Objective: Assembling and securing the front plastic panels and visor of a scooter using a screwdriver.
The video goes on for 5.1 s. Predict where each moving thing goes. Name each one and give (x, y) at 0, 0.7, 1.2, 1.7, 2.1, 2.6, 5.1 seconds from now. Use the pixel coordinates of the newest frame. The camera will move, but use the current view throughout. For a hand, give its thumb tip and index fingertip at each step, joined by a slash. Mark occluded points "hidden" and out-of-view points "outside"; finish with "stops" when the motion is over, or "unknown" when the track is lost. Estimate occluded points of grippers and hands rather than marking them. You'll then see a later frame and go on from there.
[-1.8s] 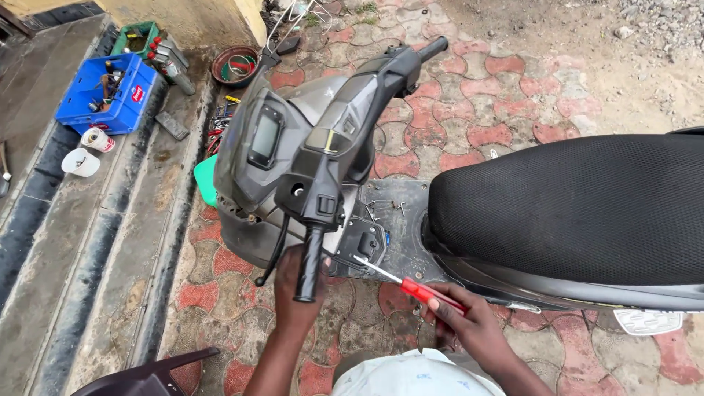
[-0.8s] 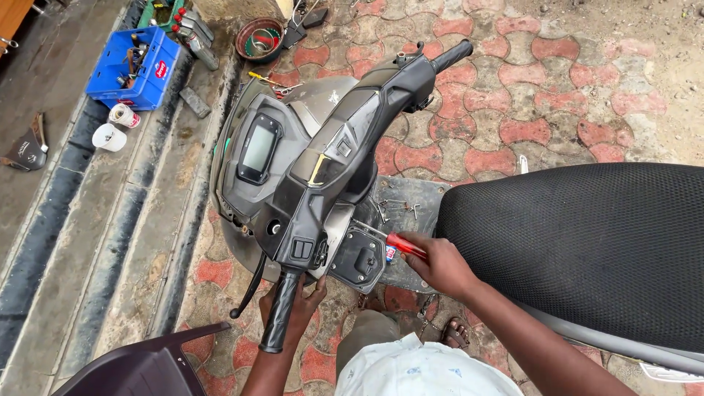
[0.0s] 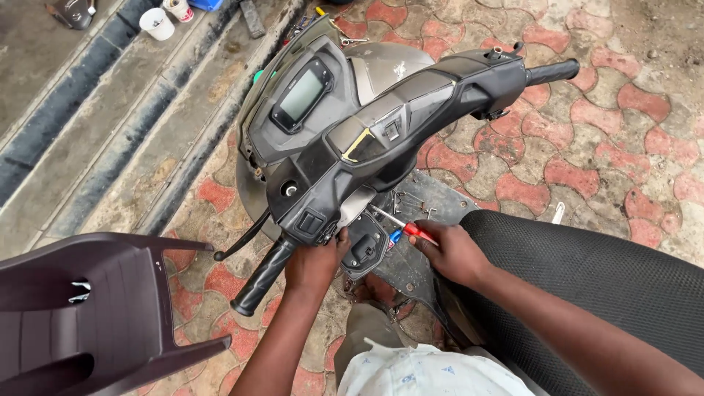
red-handled screwdriver: (408, 229) (412, 227) (424, 221) (412, 232) (407, 232) (421, 217) (452, 170)
left hand: (346, 236)/(329, 241) (337, 232)/(318, 210) (343, 230)/(320, 234) (346, 231)/(323, 216) (342, 227)/(319, 222) (344, 231)/(317, 222) unknown
right hand: (411, 242)/(412, 229) (419, 235)/(426, 225) (428, 233)/(432, 221) (411, 243)/(412, 235) (406, 239)/(404, 239) (423, 222)/(430, 215) (459, 182)/(450, 170)

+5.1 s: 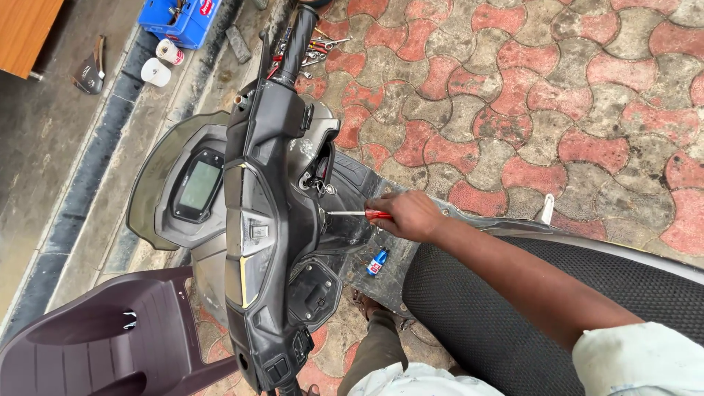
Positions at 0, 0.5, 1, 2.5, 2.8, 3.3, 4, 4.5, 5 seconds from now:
red-handled screwdriver: (367, 213) (368, 215) (373, 187) (365, 159) (366, 155) (362, 153) (372, 98) (325, 117) hidden
right hand: (374, 226)/(369, 212) (369, 229)/(371, 220) (374, 203)/(376, 190) (366, 175)/(367, 151) (366, 171)/(368, 147) (365, 167)/(367, 144) (351, 122)/(357, 119) (329, 131)/(328, 116) (320, 134)/(317, 103)

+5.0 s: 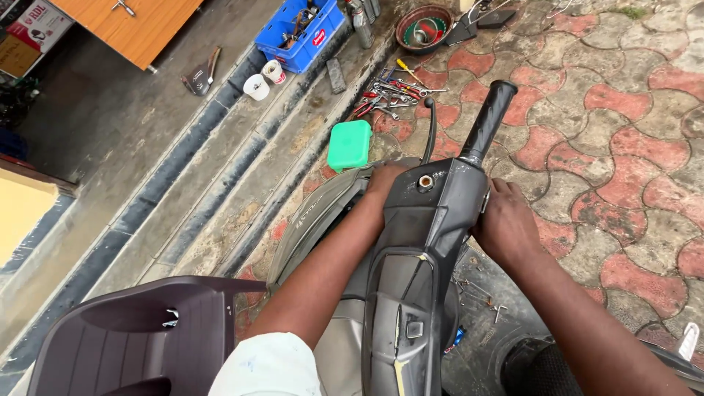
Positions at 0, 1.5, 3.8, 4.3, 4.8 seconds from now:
left hand: (372, 230)/(366, 224) (396, 175)/(401, 165) (184, 181)/(192, 177) (244, 82)/(252, 79) (308, 51)/(317, 55)
right hand: (475, 216)/(481, 182) (486, 202)/(492, 187) unknown

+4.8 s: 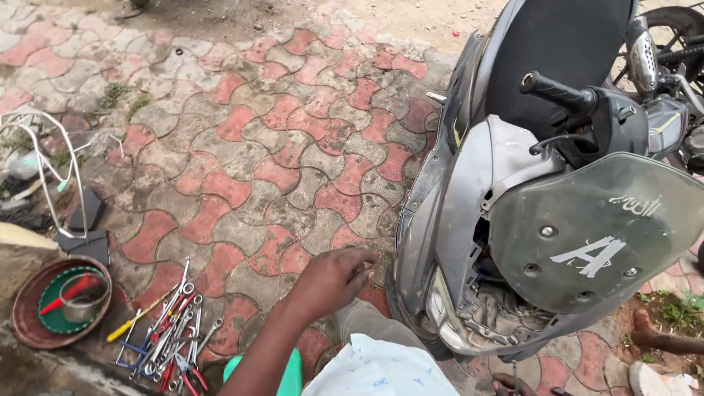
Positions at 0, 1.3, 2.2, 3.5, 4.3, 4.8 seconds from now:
red-handled screwdriver: hidden (468, 256) (443, 237) (441, 238) (450, 235) (438, 240)
left hand: (368, 278)/(373, 262) (499, 115)/(508, 117) (504, 129)/(491, 138) (515, 126)/(510, 132) (546, 141)/(585, 131) (546, 145)/(579, 145)

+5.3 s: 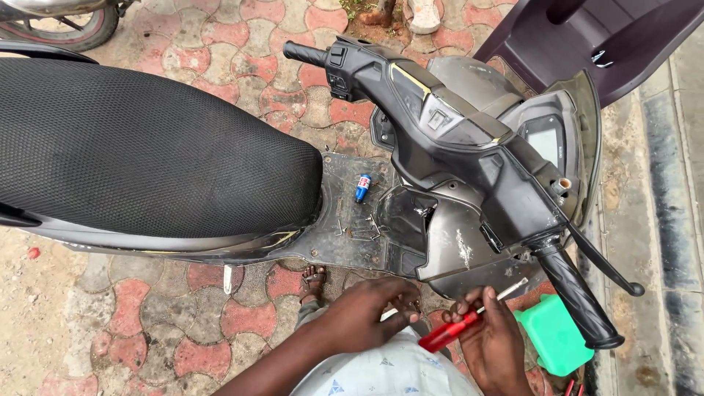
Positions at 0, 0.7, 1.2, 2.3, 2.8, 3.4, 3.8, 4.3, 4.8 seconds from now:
red-handled screwdriver: (466, 319) (465, 334) (464, 330) (449, 329) (444, 328) (453, 322) (455, 321) (457, 312) (470, 327)
left hand: (411, 312)/(411, 294) (416, 281)/(414, 267) (421, 283)/(418, 265) (428, 286)/(412, 270) (430, 277)/(415, 272) (431, 278)/(416, 277) (432, 273)/(422, 273) (441, 253)/(437, 267) (443, 260)/(437, 270)
right hand: (493, 291)/(473, 295) (460, 343)/(468, 320) (464, 327)/(457, 318) (454, 324)/(436, 318) (460, 323)/(433, 319) (463, 318)/(448, 332) (468, 314)/(451, 329) (468, 314)/(455, 324) (472, 337)/(469, 340)

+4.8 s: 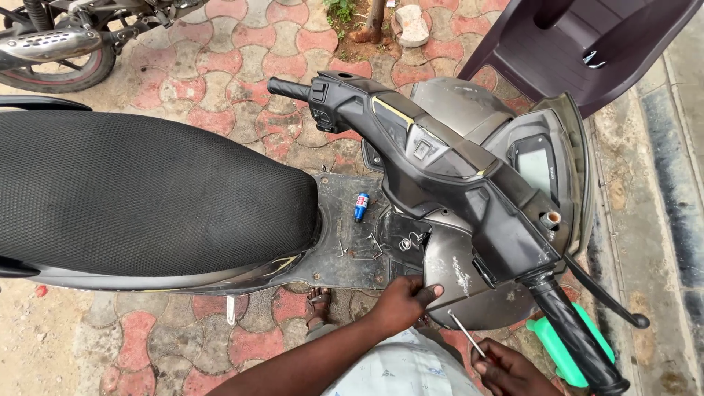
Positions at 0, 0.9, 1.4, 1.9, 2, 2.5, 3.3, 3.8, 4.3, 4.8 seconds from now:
red-handled screwdriver: (480, 350) (365, 303) (368, 302) (368, 307) (370, 310) (369, 289) (392, 299) (380, 298) (343, 311) (310, 322)
left hand: (444, 286)/(440, 295) (362, 313)/(357, 297) (354, 316)/(357, 294) (357, 323)/(363, 294) (354, 326)/(362, 298) (363, 300)/(368, 278) (388, 307)/(375, 301) (383, 304)/(378, 297) (380, 298)/(380, 295) (314, 329)/(310, 323)
right hand: (482, 361)/(480, 364) (376, 295)/(369, 292) (375, 296)/(368, 291) (378, 301)/(370, 295) (377, 305)/(370, 297) (411, 306)/(402, 302) (457, 282)/(494, 272) (509, 278)/(510, 283) (509, 265)/(521, 270) (508, 282)/(525, 275)

